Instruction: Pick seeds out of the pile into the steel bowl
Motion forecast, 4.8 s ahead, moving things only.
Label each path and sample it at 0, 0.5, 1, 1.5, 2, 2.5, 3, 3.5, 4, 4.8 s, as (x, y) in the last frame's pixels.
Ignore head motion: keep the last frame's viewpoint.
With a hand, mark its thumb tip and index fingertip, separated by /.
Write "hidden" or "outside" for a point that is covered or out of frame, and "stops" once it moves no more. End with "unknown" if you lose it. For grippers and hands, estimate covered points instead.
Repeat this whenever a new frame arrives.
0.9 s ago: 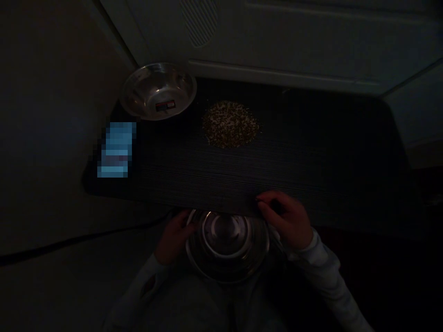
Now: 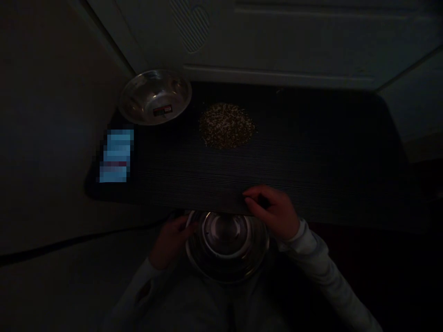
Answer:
right hand: (248, 202)/(244, 196) (247, 203)/(243, 197) (260, 193)/(257, 187) (255, 194)/(250, 188) (252, 194)/(246, 188) (250, 195)/(245, 189) (249, 196)/(244, 189) (249, 196)/(243, 191) (248, 197)/(243, 191) (235, 192)/(228, 187)

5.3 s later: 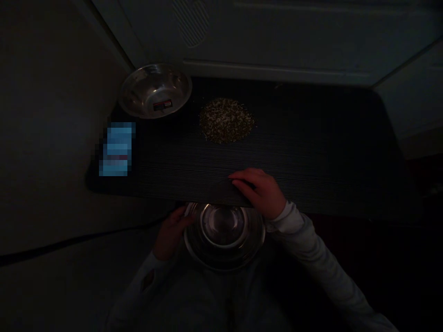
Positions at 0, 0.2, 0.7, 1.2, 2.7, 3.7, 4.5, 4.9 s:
right hand: (236, 184)/(228, 179) (238, 183)/(230, 178) (239, 183)/(231, 178) (240, 182)/(233, 178) (244, 184)/(237, 180) stops

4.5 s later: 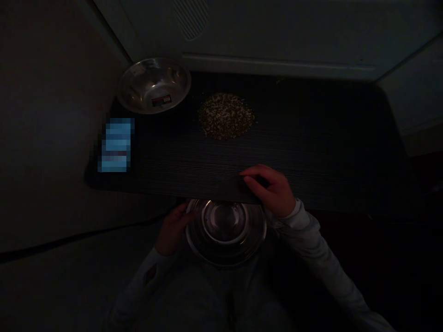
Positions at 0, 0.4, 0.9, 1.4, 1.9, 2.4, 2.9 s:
right hand: (247, 180)/(240, 177) (248, 179)/(241, 176) (241, 184)/(238, 180) (252, 169)/(249, 160) (244, 178)/(235, 171) (240, 186)/(231, 185) (239, 190)/(230, 189)

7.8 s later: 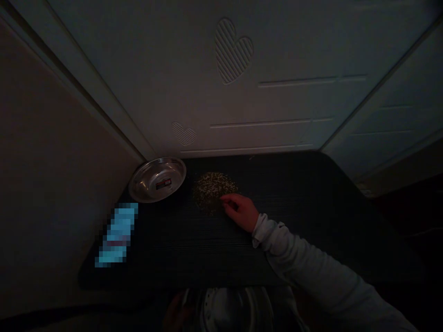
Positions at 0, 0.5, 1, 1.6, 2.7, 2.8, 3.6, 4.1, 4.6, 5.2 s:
steel bowl without a label: hidden (231, 314) (232, 316) (230, 321) (230, 325) stops
right hand: (225, 207)/(219, 201) (226, 207)/(219, 201) (225, 208)/(219, 202) (224, 211)/(217, 205) (221, 215)/(214, 208) (221, 214)/(214, 208) (228, 209)/(221, 205) stops

